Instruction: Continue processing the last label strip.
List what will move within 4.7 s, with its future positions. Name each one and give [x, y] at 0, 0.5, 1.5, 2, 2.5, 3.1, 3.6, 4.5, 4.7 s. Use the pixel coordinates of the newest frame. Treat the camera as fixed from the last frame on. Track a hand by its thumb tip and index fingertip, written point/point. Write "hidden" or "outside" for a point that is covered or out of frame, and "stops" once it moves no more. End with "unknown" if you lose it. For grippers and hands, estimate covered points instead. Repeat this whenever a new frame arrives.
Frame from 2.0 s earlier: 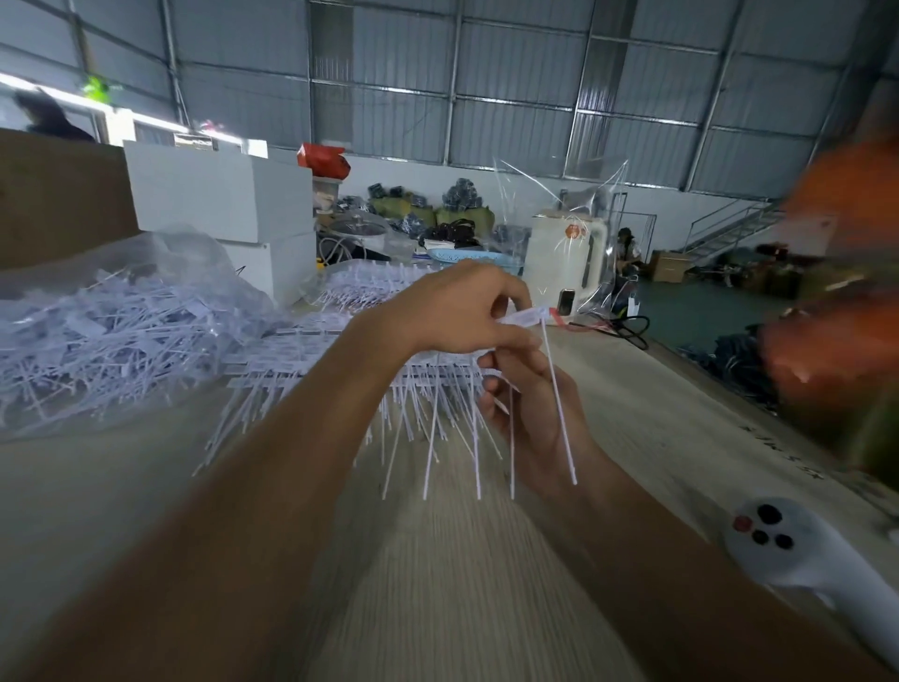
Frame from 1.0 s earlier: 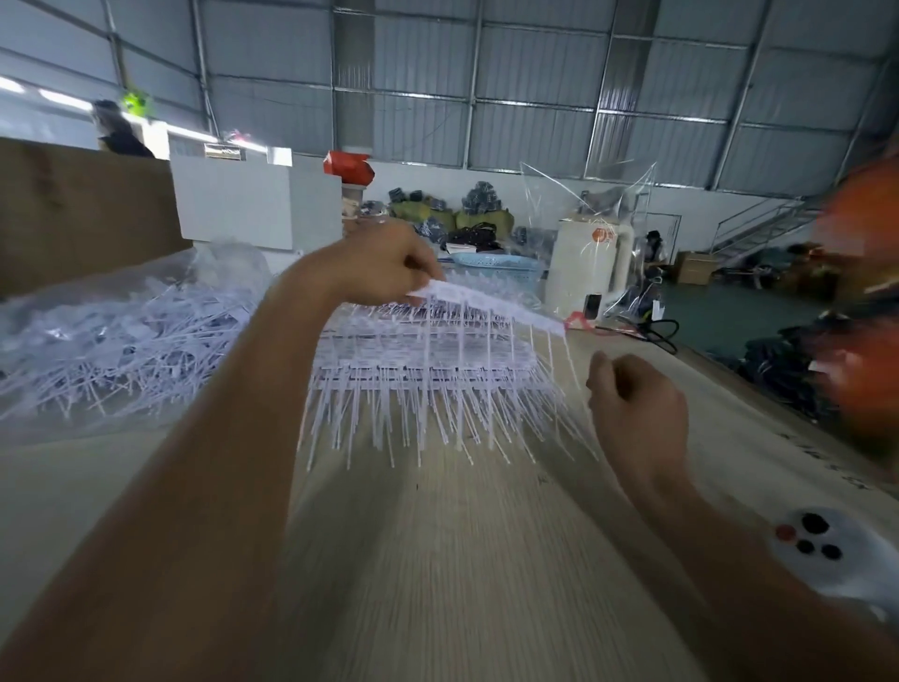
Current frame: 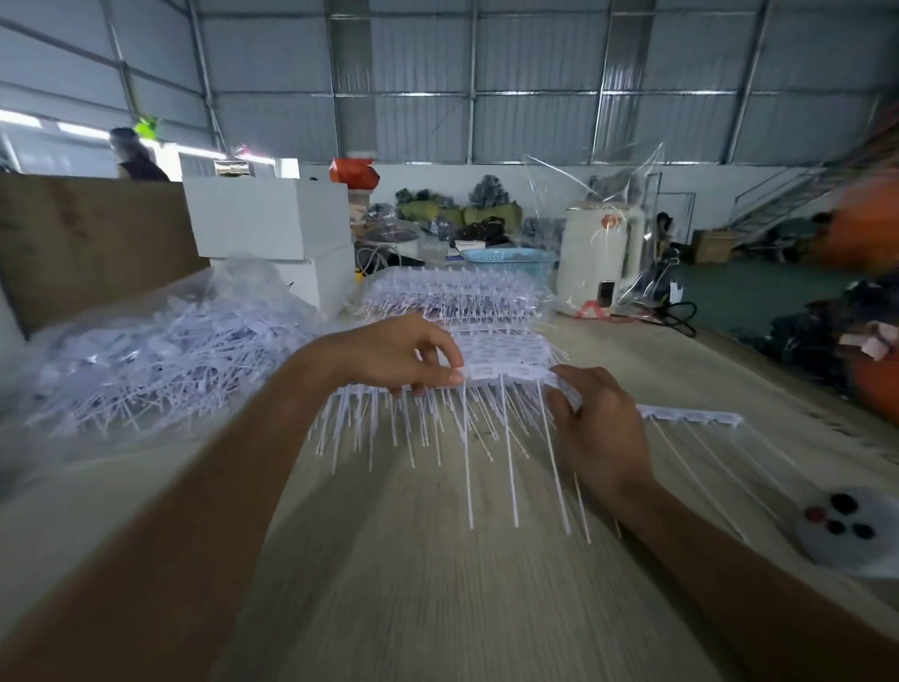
white plastic label strip: [590, 394] [559, 390] [580, 415] [583, 414] [597, 415] [592, 413] [590, 414] [587, 408] [586, 408]
bunch of white label ties: hidden hidden hidden hidden [432, 310] [463, 341] [452, 340] stops
left hand: [465, 372]/[464, 369] [421, 352]/[424, 347] [433, 355]/[437, 360] [463, 358]/[444, 377] [456, 326]/[443, 327] [485, 339]/[480, 366] [469, 335]/[465, 355] [458, 355]/[445, 375] [455, 362]/[447, 376]
right hand: [556, 386]/[553, 363] [504, 364]/[493, 351] [459, 383]/[464, 369] [465, 376]/[469, 363] [479, 356]/[481, 354] [485, 355]/[475, 347] [479, 362]/[482, 365] [472, 362]/[477, 359] [468, 367]/[475, 366]

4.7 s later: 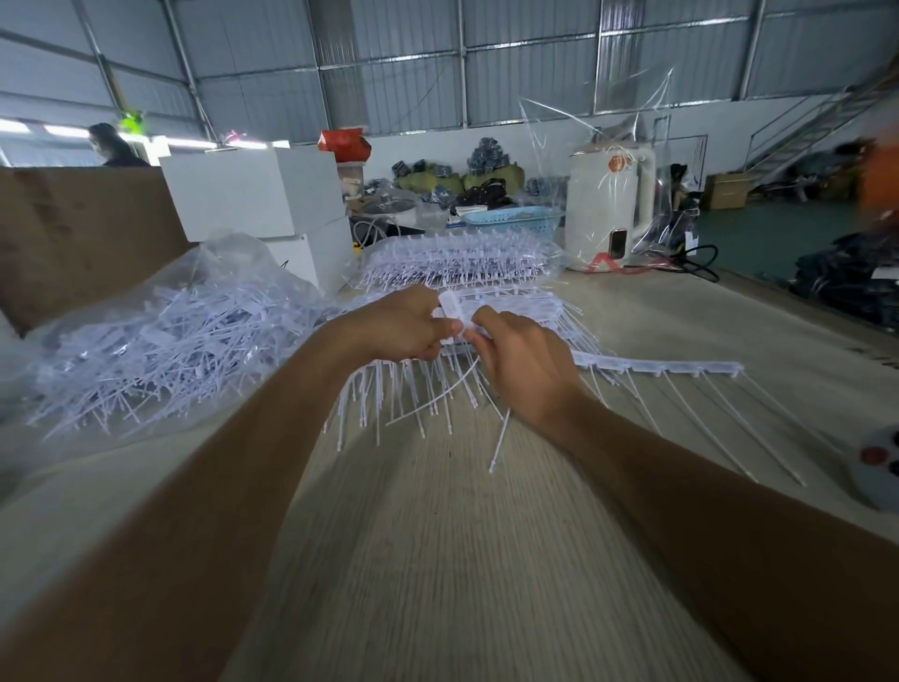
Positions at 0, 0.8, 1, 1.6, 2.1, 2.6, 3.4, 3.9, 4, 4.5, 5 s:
white plastic label strip: [604, 361] [595, 361] [601, 363] [535, 338] [541, 352] [591, 382] [610, 395] [613, 395] [614, 394] [591, 370] [555, 362]
bunch of white label ties: [449, 304] [460, 278] [461, 276] [430, 252] [426, 273] [431, 282] [467, 259] [419, 229] [455, 256] [463, 265] [456, 272]
left hand: [458, 324]/[451, 339] [473, 291]/[482, 301] [472, 286]/[479, 301] [455, 261]/[454, 276] [462, 271]/[454, 301] [463, 290]/[458, 315] [464, 272]/[440, 289] [462, 244]/[449, 276] [502, 271]/[482, 300] [493, 274]/[482, 315] [476, 277]/[470, 321]
right hand: [472, 328]/[480, 327] [495, 312]/[484, 300] [497, 311]/[490, 295] [489, 310]/[496, 333] [485, 319]/[496, 336] [490, 327]/[503, 334] [491, 320]/[503, 324] [511, 306]/[519, 315] [510, 310]/[517, 317] [499, 304]/[494, 310] [488, 320]/[481, 325]

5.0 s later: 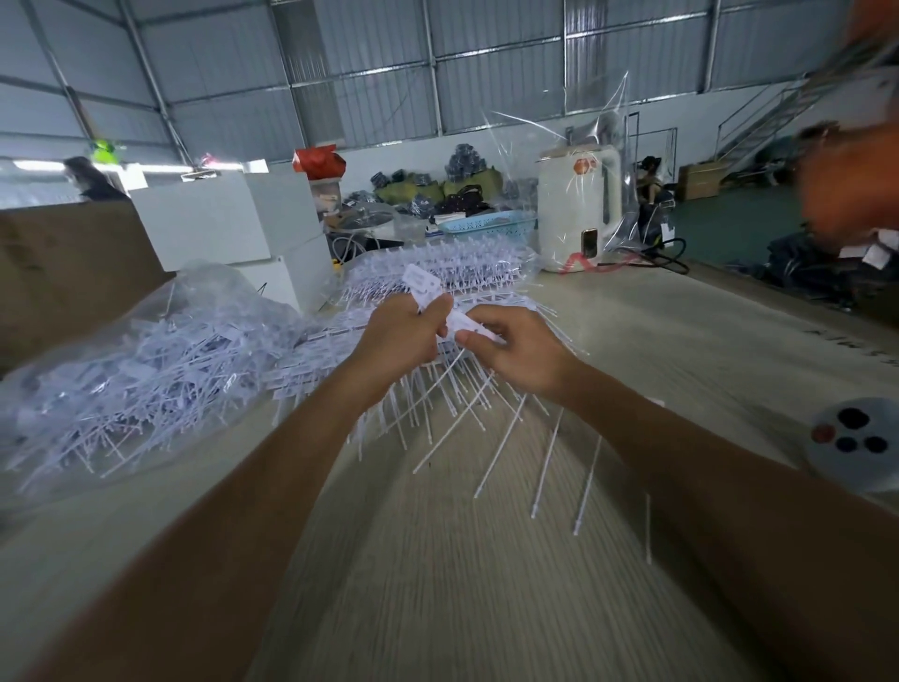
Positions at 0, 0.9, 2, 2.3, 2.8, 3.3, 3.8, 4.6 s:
white plastic label strip: [527, 366] [543, 377] [527, 387] [531, 382] [528, 389] [517, 371] [511, 366] [514, 363]
bunch of white label ties: [424, 285] [409, 269] [393, 287] [401, 284] [435, 293] [419, 284] [428, 290] [440, 285]
left hand: [444, 289]/[441, 332] [451, 281]/[432, 285] [427, 320]/[417, 319] [434, 289]/[424, 306] [476, 303]/[464, 337] [457, 297]/[444, 324] [460, 289]/[442, 324] [436, 293]/[420, 302]
right hand: [459, 329]/[453, 335] [496, 337]/[467, 326] [461, 352]/[448, 344] [473, 341]/[453, 332] [466, 350]/[460, 344] [445, 338]/[452, 318] [458, 337]/[456, 347] [484, 335]/[476, 332]

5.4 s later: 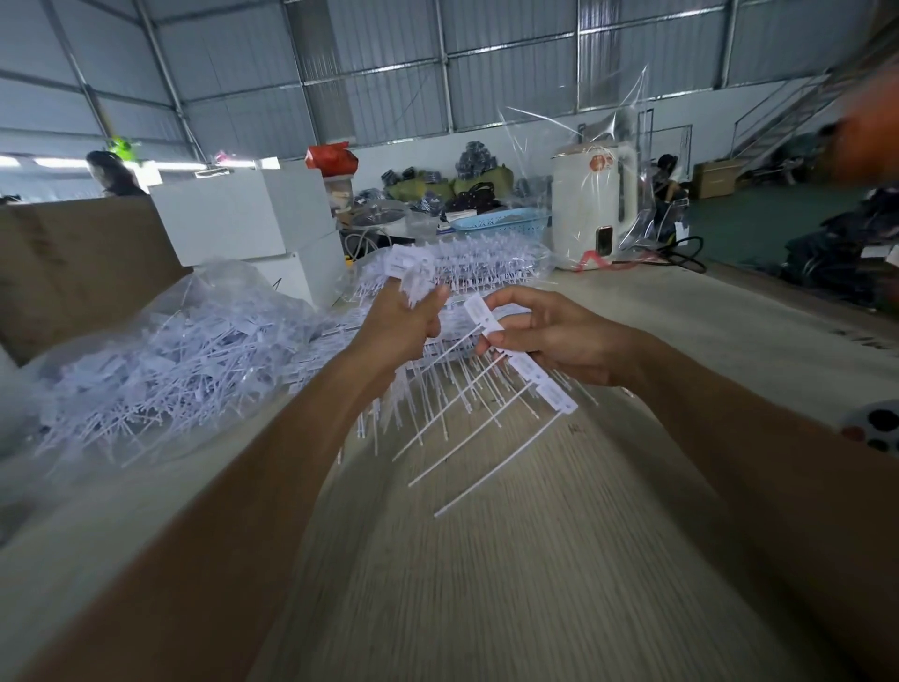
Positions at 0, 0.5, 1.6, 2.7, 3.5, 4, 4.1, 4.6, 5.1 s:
white plastic label strip: [515, 357] [521, 356] [492, 345] [500, 326] [478, 325] [476, 310] [479, 307] [492, 307] [488, 317]
bunch of white label ties: [412, 273] [445, 274] [436, 275] [419, 274] [429, 268] stops
left hand: [444, 277]/[440, 296] [484, 277]/[485, 307] [469, 294]/[448, 333] [453, 303]/[440, 333] [450, 297]/[443, 319] [458, 278]/[451, 321] [462, 283]/[453, 322] [468, 303]/[449, 341] [471, 275]/[452, 293]
right hand: [491, 341]/[478, 318] [485, 337]/[474, 325] [468, 334]/[473, 339] [489, 320]/[477, 301] [464, 334]/[466, 307] [461, 316]/[472, 306] [461, 314]/[472, 308] [488, 305]/[497, 311] [496, 335]/[490, 324]

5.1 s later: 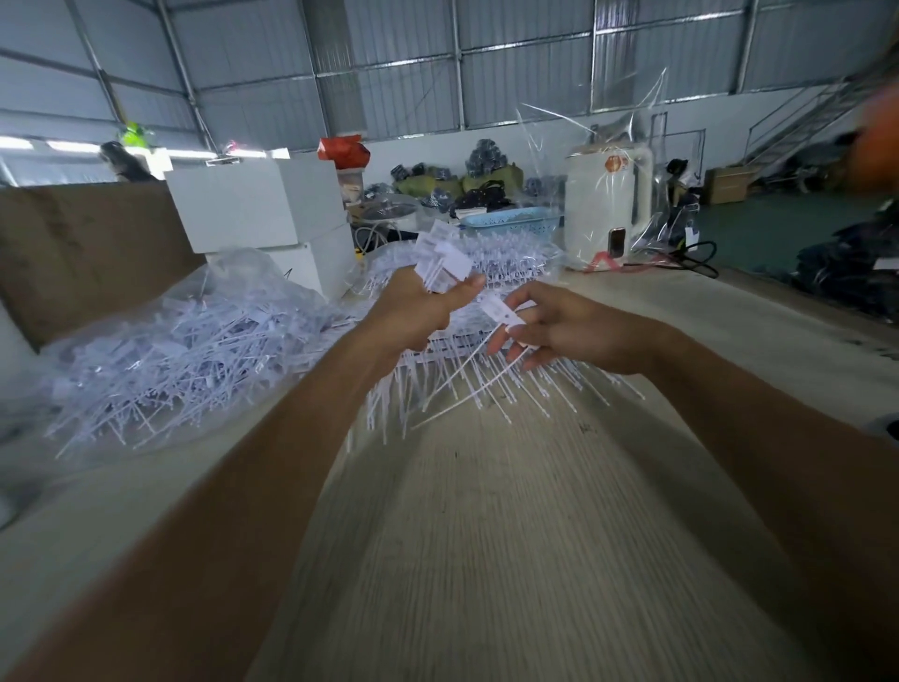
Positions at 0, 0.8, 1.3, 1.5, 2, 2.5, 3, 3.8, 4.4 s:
white plastic label strip: [501, 314] [504, 262] [502, 289] [499, 276] [483, 294] [464, 309] [517, 207] hidden hidden
bunch of white label ties: [441, 262] [457, 243] [463, 250] [449, 240] [432, 245] [432, 257] [377, 208] [412, 200] [192, 334]
left hand: [487, 270]/[467, 288] [499, 244]/[478, 282] [507, 262]/[483, 296] [501, 244]/[483, 284] [480, 270]/[460, 295] [469, 292]/[453, 317] [421, 209]/[425, 246] [464, 208]/[471, 235] [194, 362]/[161, 379]
right hand: [509, 331]/[503, 321] [515, 267]/[507, 278] [505, 295]/[492, 306] [509, 286]/[496, 298] [480, 299]/[482, 305] [468, 308]/[464, 304] [508, 209]/[508, 218] [540, 228]/[537, 234] [521, 366]/[523, 368]

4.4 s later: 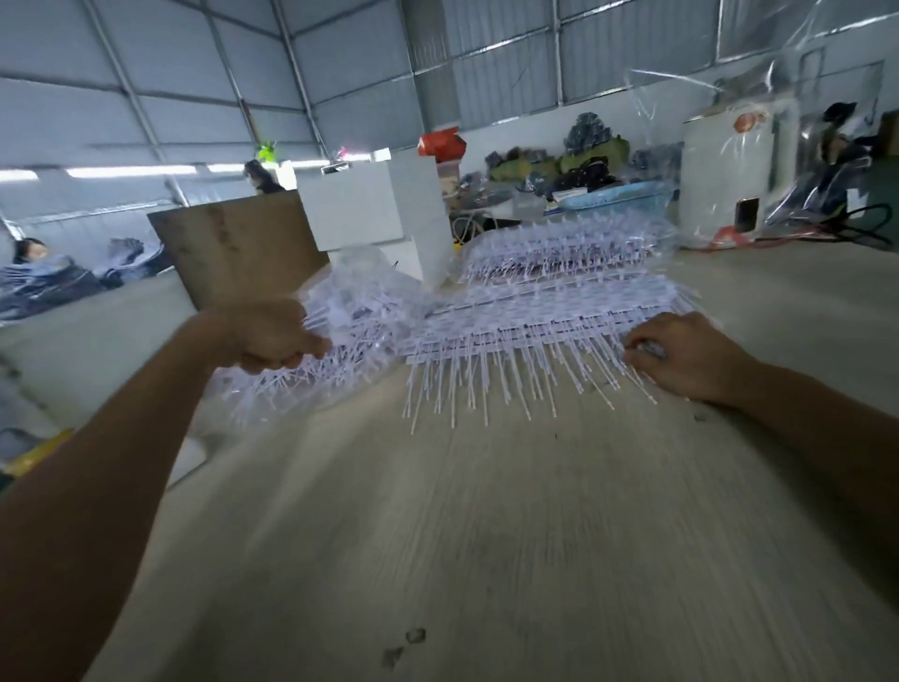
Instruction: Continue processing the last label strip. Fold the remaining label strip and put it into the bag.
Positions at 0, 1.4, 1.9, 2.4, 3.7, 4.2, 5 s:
clear plastic bag of label ties: [320, 349] hidden hidden [357, 311] stops
white plastic label strip: hidden hidden hidden hidden [614, 213] [731, 166] [575, 294]
right hand: [626, 353]/[629, 355] [632, 352]/[628, 356] [634, 349]/[632, 357] [657, 322]/[645, 327] [759, 307]/[738, 315] [747, 295]/[733, 300] [663, 288]/[644, 291]

